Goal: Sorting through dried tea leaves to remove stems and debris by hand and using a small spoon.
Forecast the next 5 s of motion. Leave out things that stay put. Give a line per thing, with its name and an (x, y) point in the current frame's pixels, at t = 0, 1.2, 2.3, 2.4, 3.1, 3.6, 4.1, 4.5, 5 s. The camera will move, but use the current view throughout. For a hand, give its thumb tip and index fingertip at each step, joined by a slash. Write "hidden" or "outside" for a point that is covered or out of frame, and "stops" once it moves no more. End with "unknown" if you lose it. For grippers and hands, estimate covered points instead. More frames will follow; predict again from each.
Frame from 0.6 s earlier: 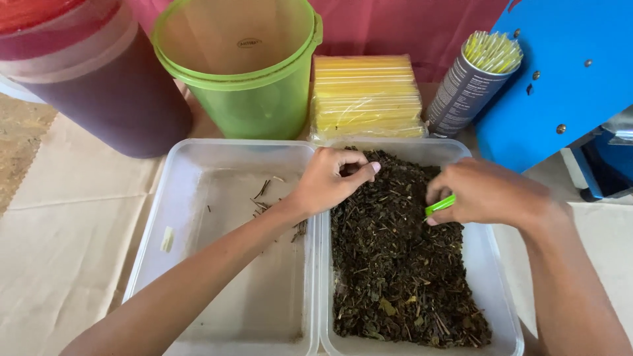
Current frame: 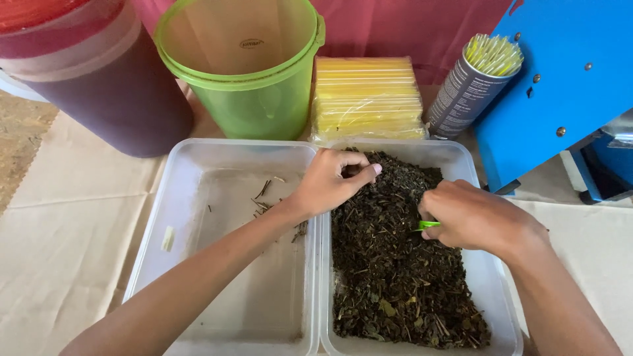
small green plastic spoon: (423, 225) (430, 189) (430, 177) (430, 177) (427, 173) (431, 163) (443, 151) (413, 153) (413, 161)
left hand: (381, 167)/(377, 182) (377, 164)/(369, 183) (368, 173)/(377, 176) (368, 176)/(376, 179) (370, 174)/(377, 176) (370, 171)/(373, 179) (368, 175)/(377, 174) (364, 171)/(378, 172) (378, 173)/(379, 175)
right hand: (426, 237)/(452, 220) (437, 205)/(432, 185) (443, 191)/(442, 172) (443, 192)/(443, 172) (445, 189)/(444, 171) (453, 174)/(446, 160) (466, 150)/(469, 137) (433, 155)/(421, 155) (416, 161)/(411, 165)

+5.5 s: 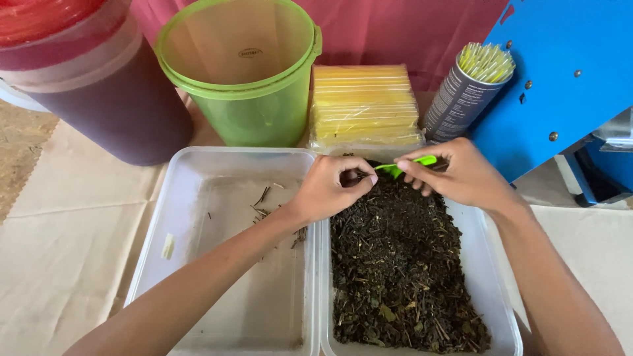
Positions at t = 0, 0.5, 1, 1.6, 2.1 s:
small green plastic spoon: (402, 166) (399, 174) (412, 158) (424, 169) (447, 234)
left hand: (372, 179)/(379, 180) (372, 175)/(379, 177) (369, 169)/(380, 165) (370, 174)/(378, 173) (370, 170)/(382, 171)
right hand: (404, 169)/(395, 162) (396, 161)/(394, 184) (416, 141)/(406, 157) (415, 178)/(432, 186) (423, 220)/(442, 233)

